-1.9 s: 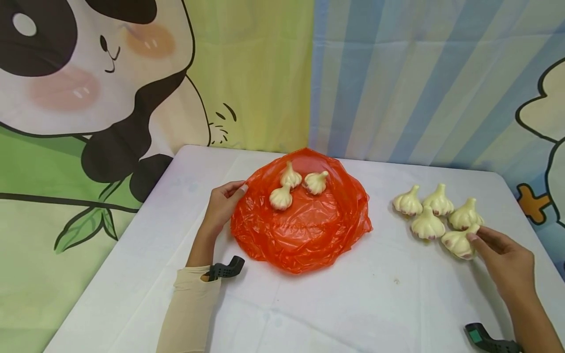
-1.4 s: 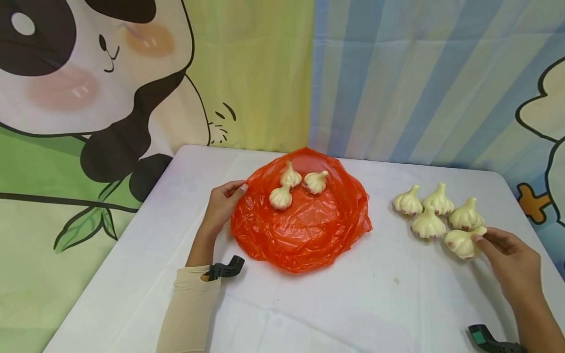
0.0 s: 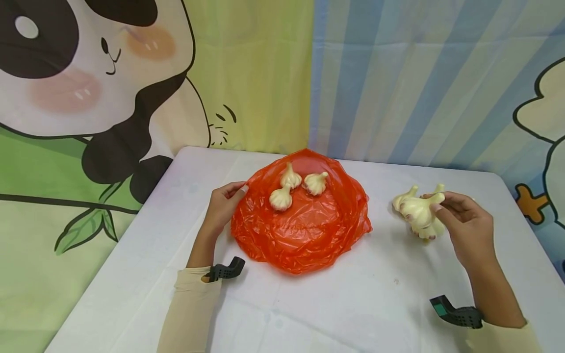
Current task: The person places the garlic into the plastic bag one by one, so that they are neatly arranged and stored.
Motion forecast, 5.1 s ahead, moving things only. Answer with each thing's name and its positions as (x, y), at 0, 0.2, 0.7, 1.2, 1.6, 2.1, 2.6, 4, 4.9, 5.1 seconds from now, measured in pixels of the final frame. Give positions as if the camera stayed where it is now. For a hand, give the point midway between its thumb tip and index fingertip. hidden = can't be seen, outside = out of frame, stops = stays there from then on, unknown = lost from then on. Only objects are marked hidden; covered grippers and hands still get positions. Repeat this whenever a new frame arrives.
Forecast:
white garlic bulb: (418, 211) (407, 206) (375, 194) (347, 185) (330, 182) (314, 185) (302, 195) stops
right hand: (434, 201) (423, 196) (388, 182) (358, 174) (339, 170) (321, 173) (306, 183) (306, 178) (353, 168) (360, 176)

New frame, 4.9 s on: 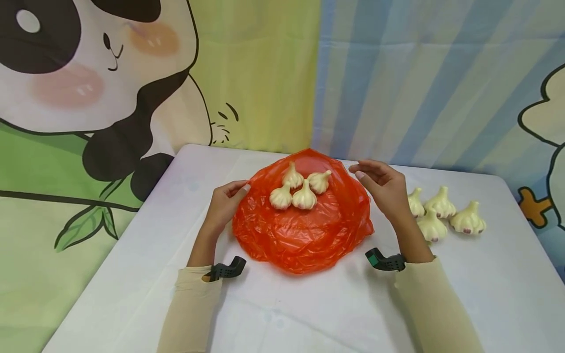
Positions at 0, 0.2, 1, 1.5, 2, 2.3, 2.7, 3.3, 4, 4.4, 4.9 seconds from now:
white garlic bulb: (432, 227) (432, 227) (432, 227) (432, 227) (432, 227) (427, 227) (427, 230) (419, 222) (399, 209) (380, 199) (352, 193)
right hand: (356, 169) (363, 177) (415, 202) (438, 210) (433, 215) (431, 215) (429, 216) (425, 209) (406, 194) (386, 184) (359, 178)

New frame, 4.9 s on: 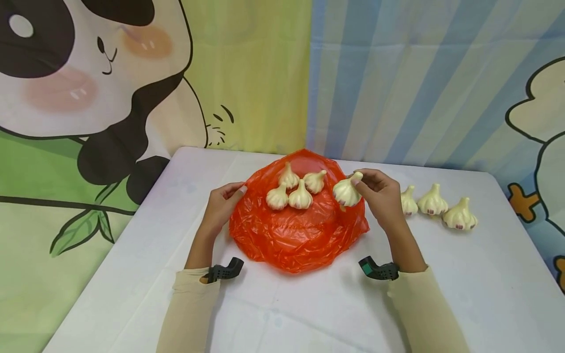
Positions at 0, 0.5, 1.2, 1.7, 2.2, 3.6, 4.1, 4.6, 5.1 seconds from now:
white garlic bulb: (347, 191) (331, 188) (323, 194) (325, 198) stops
right hand: (354, 177) (335, 174) (327, 180) (326, 185) (325, 185) (362, 172) (397, 173) (417, 181) (411, 185)

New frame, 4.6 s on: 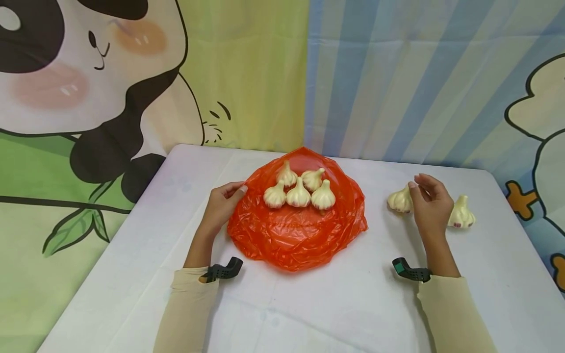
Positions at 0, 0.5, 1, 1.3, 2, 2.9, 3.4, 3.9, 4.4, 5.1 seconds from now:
white garlic bulb: (400, 201) (400, 201) (398, 201) (398, 201) (387, 189) (361, 181) (339, 182) (313, 189) (291, 195) (270, 207)
right hand: (416, 179) (410, 183) (406, 185) (407, 184) (398, 173) (372, 166) (346, 169) (319, 175) (292, 180) (266, 193)

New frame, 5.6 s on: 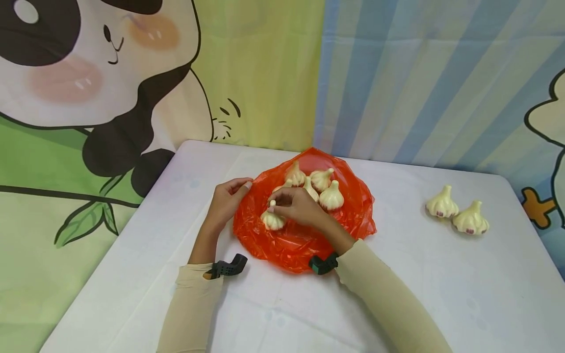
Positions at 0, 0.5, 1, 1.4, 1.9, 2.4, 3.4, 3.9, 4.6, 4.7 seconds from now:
right hand: (267, 207) (267, 206) (275, 197) (288, 195) (323, 192) (370, 186) (441, 205) (480, 204) (502, 212) (506, 212)

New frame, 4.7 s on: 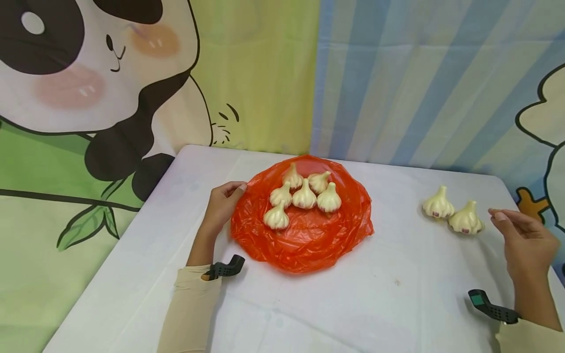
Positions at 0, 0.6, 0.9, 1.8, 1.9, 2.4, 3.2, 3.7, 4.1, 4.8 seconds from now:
white garlic bulb: (466, 220) (464, 220) (463, 219) (465, 218) (464, 217) (458, 206) (408, 195) (370, 188) (342, 188) (304, 197)
right hand: (500, 211) (481, 209) (475, 212) (479, 216) (477, 214) (473, 204) (421, 191) (381, 183) (352, 180) (310, 190)

